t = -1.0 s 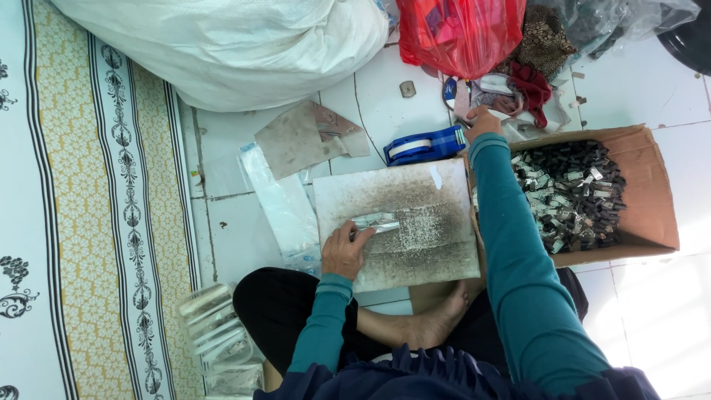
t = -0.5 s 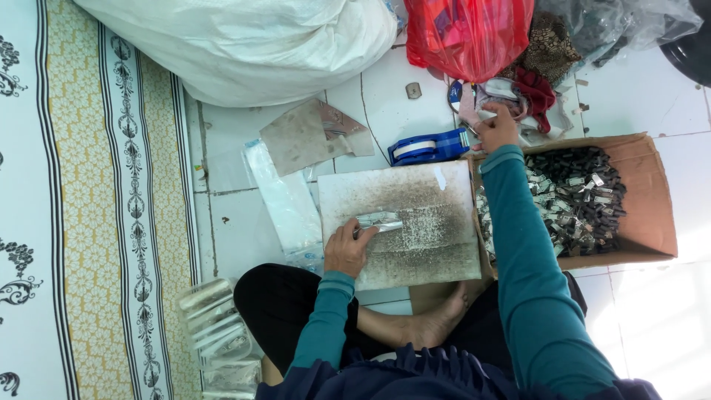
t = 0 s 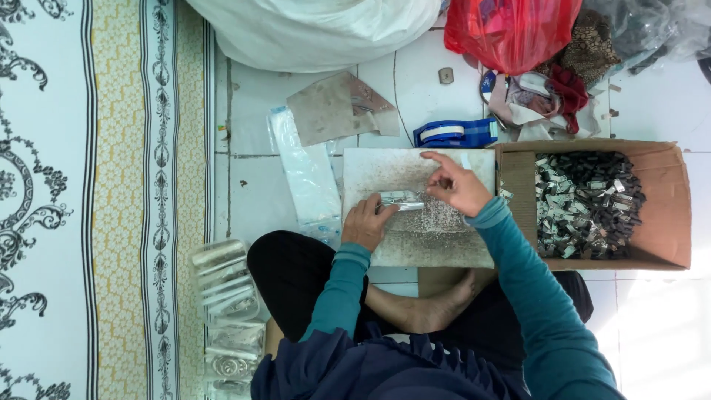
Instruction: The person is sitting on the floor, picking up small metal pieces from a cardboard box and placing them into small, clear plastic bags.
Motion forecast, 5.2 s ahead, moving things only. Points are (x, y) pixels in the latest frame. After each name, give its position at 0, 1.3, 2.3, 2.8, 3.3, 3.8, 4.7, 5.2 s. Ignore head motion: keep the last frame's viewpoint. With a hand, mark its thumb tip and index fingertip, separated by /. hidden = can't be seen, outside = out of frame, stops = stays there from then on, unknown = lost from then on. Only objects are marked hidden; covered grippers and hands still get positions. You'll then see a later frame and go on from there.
small clear plastic packet of metal pieces: (400, 201) (396, 207) (224, 321) (226, 311) hidden hidden hidden hidden
stained pinkish-beige cloth rag: (339, 108) (339, 108) (339, 108) (339, 108) (339, 108) (339, 108) (374, 114) (383, 231)
left hand: (382, 207)/(396, 205) (389, 214)/(387, 212) (217, 335)/(210, 322) (227, 324)/(210, 311) (294, 213)/(300, 198) (346, 133)/(340, 118) (362, 124)/(370, 109) (367, 227)/(368, 204)
right hand: (428, 191)/(423, 155) (406, 221)/(413, 203) (229, 315)/(234, 309) (237, 309)/(225, 301) (380, 169)/(376, 160) (394, 170)/(390, 161) (398, 171)/(394, 162) (394, 198)/(379, 188)

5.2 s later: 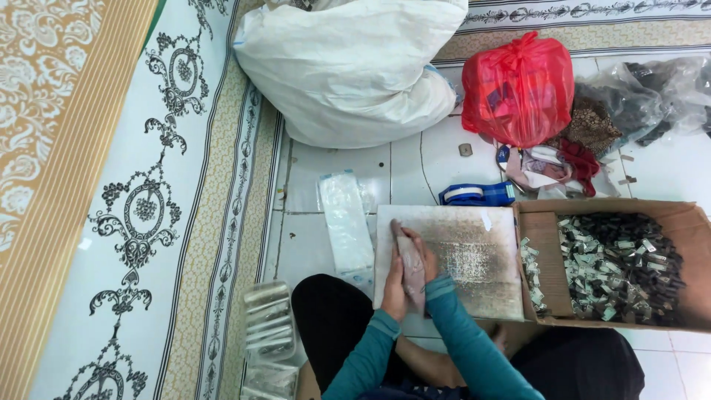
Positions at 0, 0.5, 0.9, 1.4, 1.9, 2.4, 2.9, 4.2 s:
stained pinkish-beige cloth rag: (411, 264) (431, 273) (421, 280) (403, 285) (410, 265) (417, 274) (428, 276) (431, 248)
left hand: (396, 255)/(398, 238) (430, 263)/(407, 244) (412, 271)/(402, 261) (394, 253)/(393, 247) (396, 256)/(384, 247) (395, 262)/(400, 256) (418, 268)/(420, 264) (431, 257)/(445, 261)
right hand: (420, 234)/(407, 227) (425, 275)/(415, 255) (439, 274)/(407, 255) (435, 291)/(411, 268) (436, 298)/(420, 273) (434, 297)/(412, 271) (457, 289)/(428, 276) (465, 319)/(459, 320)

